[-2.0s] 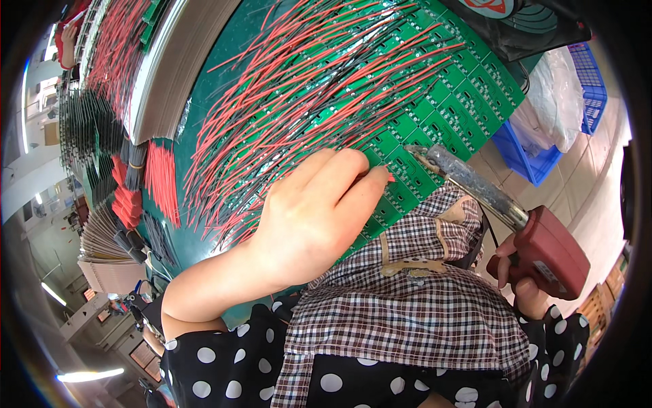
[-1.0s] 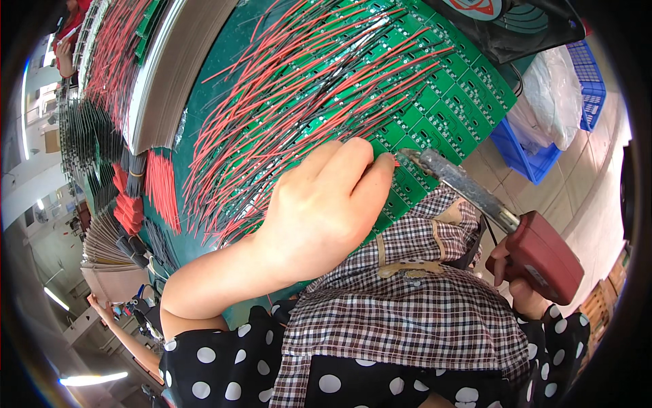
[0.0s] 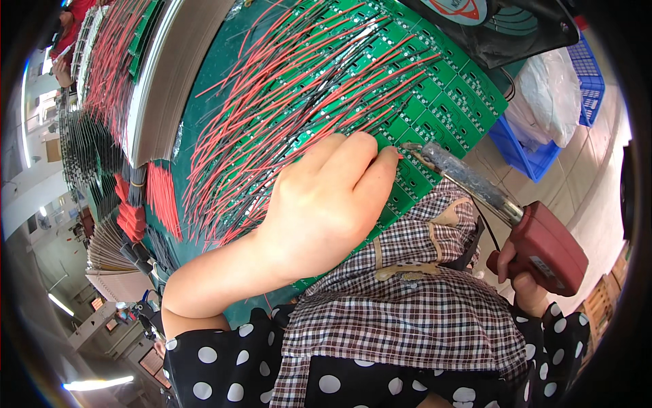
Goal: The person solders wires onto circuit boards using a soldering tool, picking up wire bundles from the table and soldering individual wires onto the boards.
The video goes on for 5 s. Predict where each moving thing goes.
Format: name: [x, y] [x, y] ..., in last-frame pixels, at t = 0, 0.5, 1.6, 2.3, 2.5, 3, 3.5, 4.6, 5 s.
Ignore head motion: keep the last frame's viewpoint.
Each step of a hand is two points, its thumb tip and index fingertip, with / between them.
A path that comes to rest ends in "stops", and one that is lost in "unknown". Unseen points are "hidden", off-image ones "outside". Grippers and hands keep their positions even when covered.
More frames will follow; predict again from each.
dark red soldering gun: [534, 238] [541, 235] [541, 229] [556, 217] [554, 219] [548, 226] [563, 219] [560, 227] [560, 227]
small bunch of red wires: [398, 155] [397, 157] [412, 133] [425, 122] [427, 118] [423, 119] [426, 119] [433, 110] [403, 121]
left hand: [363, 177]/[392, 153] [358, 179]/[386, 155] [374, 157]/[403, 130] [392, 145]/[422, 121] [391, 140]/[422, 118] [391, 141]/[421, 120] [401, 128]/[418, 114] [407, 125]/[424, 115] [374, 134]/[385, 122]
right hand: [494, 273]/[507, 233] [523, 285]/[506, 226] [528, 276]/[510, 217] [544, 267]/[524, 207] [545, 266]/[519, 214] [544, 274]/[520, 220] [551, 271]/[526, 214] [539, 281]/[525, 222] [539, 279]/[528, 216]

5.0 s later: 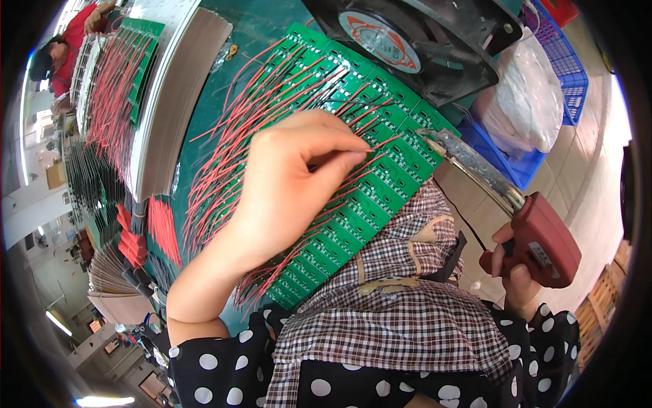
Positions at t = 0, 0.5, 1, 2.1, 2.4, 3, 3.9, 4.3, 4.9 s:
dark red soldering gun: [533, 228] [537, 226] [530, 224] [521, 229] [553, 265] hidden hidden hidden hidden
small bunch of red wires: [375, 148] [405, 131] [409, 123] [405, 123] [406, 128] [385, 127] hidden hidden hidden
small bunch of black wires: hidden hidden hidden hidden hidden [169, 267] [169, 267] [169, 267] [166, 248]
left hand: [350, 161]/[359, 150] [389, 138]/[389, 133] [398, 129]/[392, 123] [393, 128]/[386, 125] [395, 131]/[388, 128] [355, 146]/[356, 137] [271, 270]/[234, 238] [168, 238]/[160, 233] [176, 263]/[167, 258]
right hand: [514, 277]/[502, 220] [520, 274]/[508, 217] [512, 269]/[501, 213] [507, 266]/[491, 234] [524, 276]/[509, 249] unknown

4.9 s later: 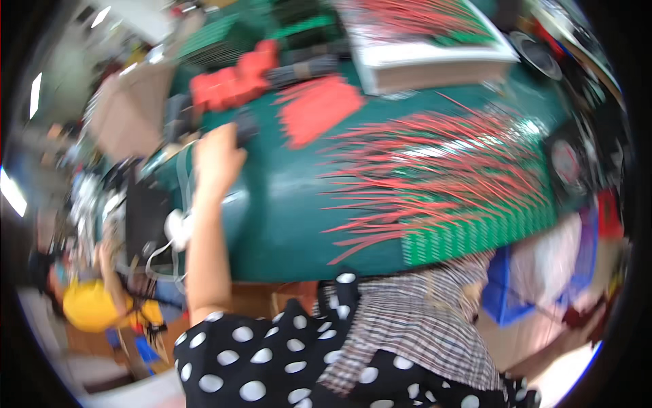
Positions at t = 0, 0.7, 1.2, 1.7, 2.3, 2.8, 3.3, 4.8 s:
dark red soldering gun: hidden hidden hidden hidden [510, 266] [484, 283] [509, 317] [493, 319]
small bunch of black wires: [242, 129] [235, 131] [221, 134] [257, 136] [444, 296] [429, 289] [411, 260] [405, 256]
left hand: [234, 150]/[232, 136] [227, 130]/[226, 120] [220, 122]/[226, 118] [261, 133]/[267, 125] [449, 301]/[455, 301] [450, 288]/[453, 288] [390, 270]/[409, 253] [379, 266]/[398, 248]

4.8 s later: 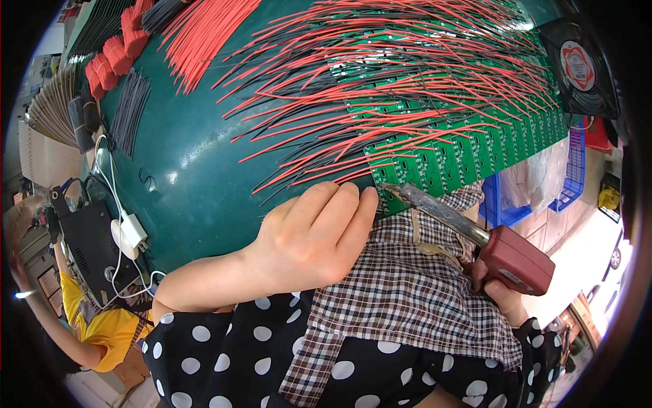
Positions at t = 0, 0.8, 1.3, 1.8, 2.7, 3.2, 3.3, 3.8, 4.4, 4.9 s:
dark red soldering gun: [503, 254] [504, 258] [513, 249] [511, 252] [513, 253] [522, 249] [519, 251] [502, 256] [519, 252] [516, 253]
small bunch of black wires: [376, 202] [375, 201] [375, 204] [399, 194] [395, 193] [413, 184] [414, 184] [411, 183] [410, 185] [427, 183]
left hand: [343, 221]/[363, 193] [343, 219]/[363, 190] [342, 217]/[362, 190] [368, 208]/[389, 181] [361, 210]/[383, 180] [377, 205]/[401, 175] [381, 203]/[405, 173] [376, 202]/[403, 174] [375, 198]/[404, 173] [392, 199]/[422, 171]
right hand: [479, 295]/[475, 252] [471, 299]/[481, 249] [497, 288]/[478, 251] [502, 286]/[480, 253] [493, 291]/[483, 251] [507, 285]/[486, 249] [505, 287]/[485, 253] [476, 296]/[484, 243] [504, 288]/[485, 250] [501, 286]/[490, 253]

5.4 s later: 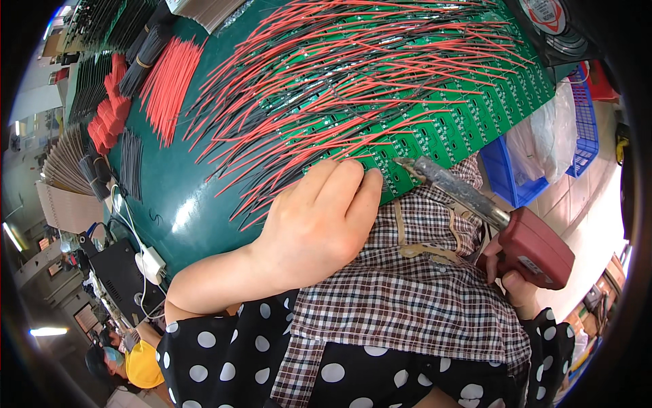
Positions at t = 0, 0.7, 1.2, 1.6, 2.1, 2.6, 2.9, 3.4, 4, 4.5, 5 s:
dark red soldering gun: [522, 240] [533, 237] [523, 244] [513, 251] [515, 252] [536, 239] [533, 242] [517, 250] [536, 237] [528, 242] [539, 235]
small bunch of black wires: [382, 184] [408, 173] [399, 176] [399, 175] [401, 174] [397, 179] [415, 173] [413, 166] [417, 162] [425, 155] [424, 157]
left hand: [348, 205]/[372, 172] [371, 181]/[396, 161] [364, 194]/[389, 165] [364, 195]/[387, 164] [369, 192]/[381, 166] [364, 195]/[389, 168] [375, 180]/[403, 161] [375, 183]/[405, 157] [379, 171]/[410, 150] [389, 165]/[423, 147] [387, 166]/[418, 150]
right hand: [508, 281]/[492, 237] [520, 278]/[504, 225] [512, 285]/[491, 249] [483, 291]/[493, 236] [488, 292]/[492, 238] [523, 280]/[506, 228] [523, 281]/[504, 232] [491, 291]/[495, 234] [523, 277]/[504, 233] [519, 281]/[507, 237] [528, 275]/[505, 236]

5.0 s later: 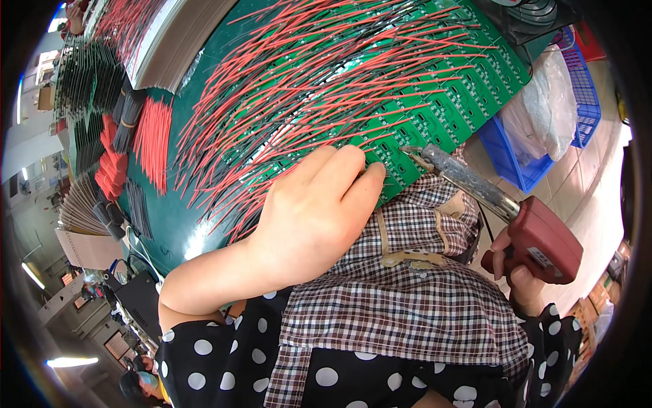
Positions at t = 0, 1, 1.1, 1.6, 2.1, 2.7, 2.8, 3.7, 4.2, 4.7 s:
dark red soldering gun: [530, 231] [528, 232] [526, 234] [545, 224] [545, 221] [540, 231] [540, 231] [546, 228] [548, 227] [541, 231]
small bunch of black wires: [385, 174] [402, 165] [402, 165] [397, 169] [422, 152] [420, 159] [420, 159] [416, 158] [430, 142] [429, 139]
left hand: [352, 188]/[376, 170] [375, 174]/[396, 159] [376, 174]/[396, 159] [371, 176]/[390, 163] [386, 163]/[412, 143] [390, 182]/[411, 150] [389, 183]/[411, 151] [386, 181]/[408, 151] [397, 166]/[424, 137] [399, 166]/[424, 134]
right hand: [516, 277]/[496, 234] [517, 269]/[500, 227] [518, 253]/[499, 224] [532, 271]/[512, 218] [532, 267]/[509, 220] [528, 274]/[503, 241] [528, 275]/[504, 241] [535, 271]/[508, 230] [540, 266]/[519, 214] [535, 271]/[517, 230]

